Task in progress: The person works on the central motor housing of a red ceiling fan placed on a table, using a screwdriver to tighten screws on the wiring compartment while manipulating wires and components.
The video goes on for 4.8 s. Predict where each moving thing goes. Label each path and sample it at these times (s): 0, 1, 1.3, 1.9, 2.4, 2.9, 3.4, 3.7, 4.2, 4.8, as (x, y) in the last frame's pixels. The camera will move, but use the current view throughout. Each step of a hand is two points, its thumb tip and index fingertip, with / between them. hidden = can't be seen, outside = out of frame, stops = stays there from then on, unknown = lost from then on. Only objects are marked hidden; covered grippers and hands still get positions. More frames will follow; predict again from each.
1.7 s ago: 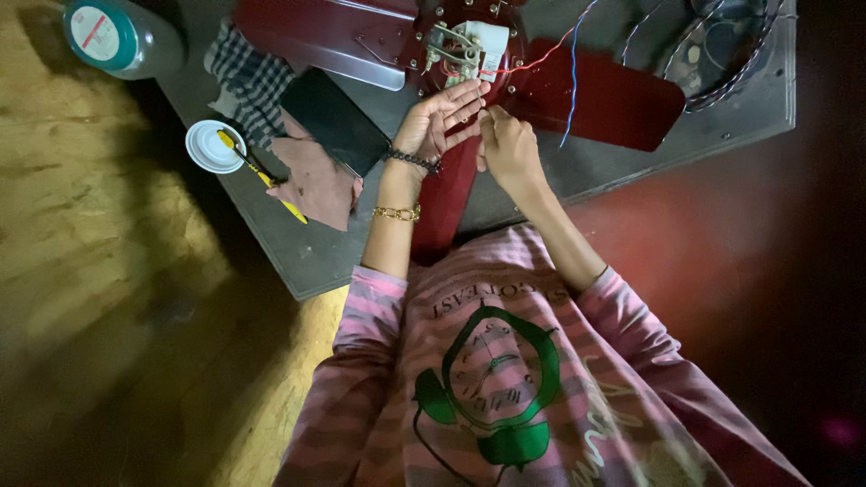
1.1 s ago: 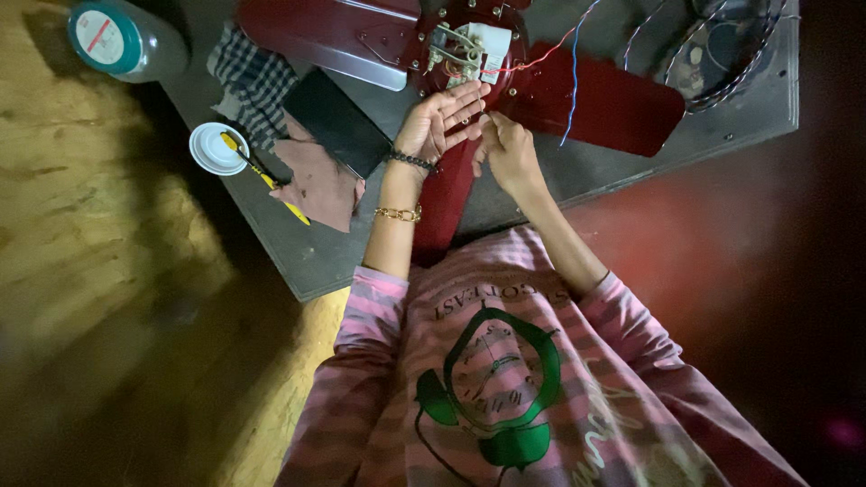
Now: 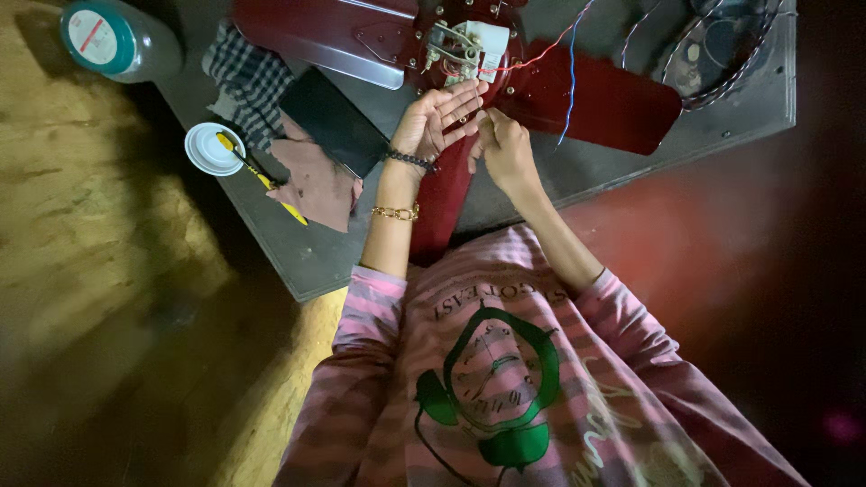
left hand: (447, 94)/(475, 83) (446, 92)/(474, 82) (447, 92)/(474, 82) (448, 92)/(475, 82) (464, 95)/(479, 95) (474, 88)/(479, 91) stops
right hand: (486, 122)/(478, 132) (485, 120)/(479, 129) (485, 121)/(479, 128) (484, 116)/(477, 129) (484, 113)/(469, 122) (464, 130)/(468, 139) (473, 127)/(465, 141) (480, 135)/(477, 143) (491, 143)/(481, 126) (484, 133)/(467, 135)

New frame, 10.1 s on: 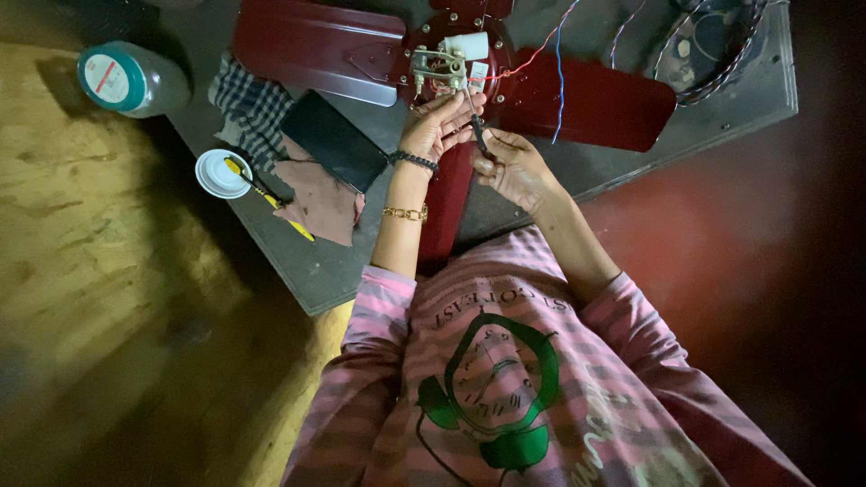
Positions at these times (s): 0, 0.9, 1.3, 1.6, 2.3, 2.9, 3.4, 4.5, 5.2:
right hand: (487, 131)/(479, 140) (484, 131)/(475, 140) (487, 132)/(474, 139) (486, 133)/(477, 142) (490, 132)/(483, 134) (477, 127)/(460, 147) (486, 121)/(470, 133) (486, 113)/(478, 123) (481, 112)/(466, 123)

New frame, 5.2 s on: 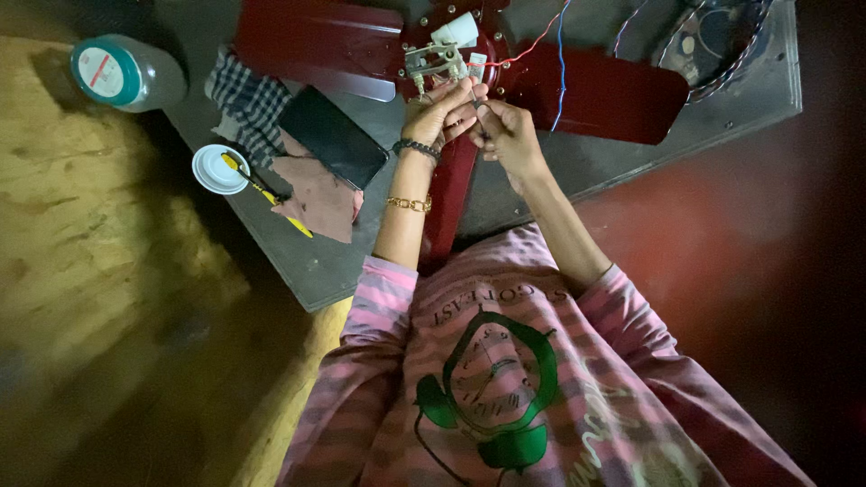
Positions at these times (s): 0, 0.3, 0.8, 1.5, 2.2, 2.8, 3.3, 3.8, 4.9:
left hand: (465, 84)/(470, 82) (469, 86)/(476, 83) (468, 85)/(467, 80) (456, 93)/(458, 88) (456, 92)/(459, 88) (457, 93)/(459, 90) (400, 63)/(402, 53) (434, 40)/(438, 24) (435, 40)/(443, 24)
right hand: (482, 108)/(467, 119) (488, 106)/(475, 114) (474, 116)/(475, 103) (483, 122)/(489, 109) (487, 115)/(492, 106) (487, 111)/(492, 102) (490, 109)/(495, 99) (489, 108)/(496, 102) (491, 107)/(489, 106)

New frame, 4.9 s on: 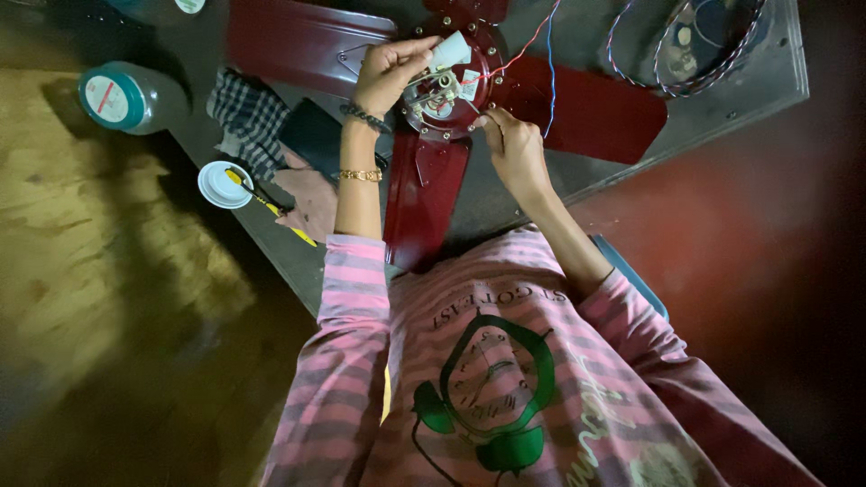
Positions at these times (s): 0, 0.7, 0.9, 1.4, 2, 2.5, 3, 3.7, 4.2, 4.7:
right hand: (484, 118)/(483, 117) (484, 120)/(483, 117) (483, 117)/(481, 115) (485, 121)/(483, 116) (482, 115)/(477, 125) (475, 117)/(481, 103) (476, 110)/(482, 115) (477, 110)/(478, 112) (478, 111)/(473, 135) (480, 110)/(467, 128)

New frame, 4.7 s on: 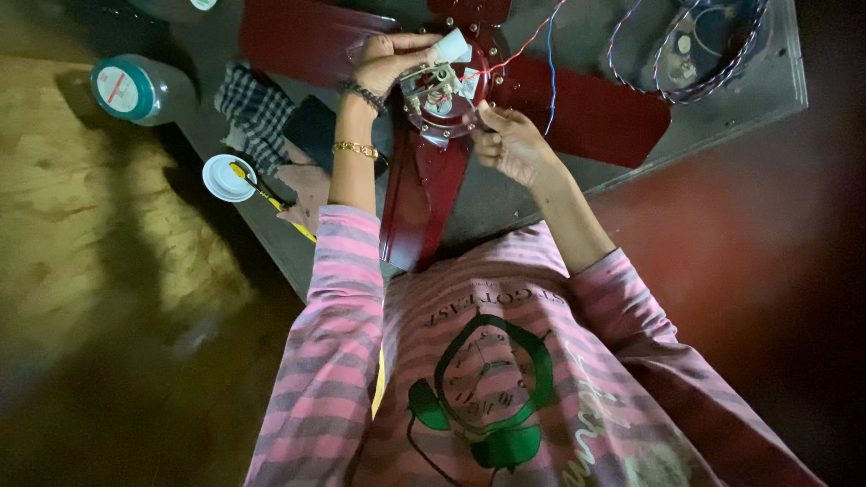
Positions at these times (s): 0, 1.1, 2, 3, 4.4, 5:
black-handled screwdriver: (476, 111) (473, 97) (475, 100) (477, 98) (469, 92) (475, 103)
left hand: (431, 57)/(436, 39) (428, 53)/(435, 34) (426, 53)/(430, 36) (398, 30)/(402, 15) (425, 49)/(425, 34) (427, 53)/(431, 37)
right hand: (485, 108)/(472, 125) (482, 98)/(478, 120) (473, 106)/(479, 100) (479, 107)/(483, 93) (477, 96)/(466, 107) (474, 112)/(465, 113)

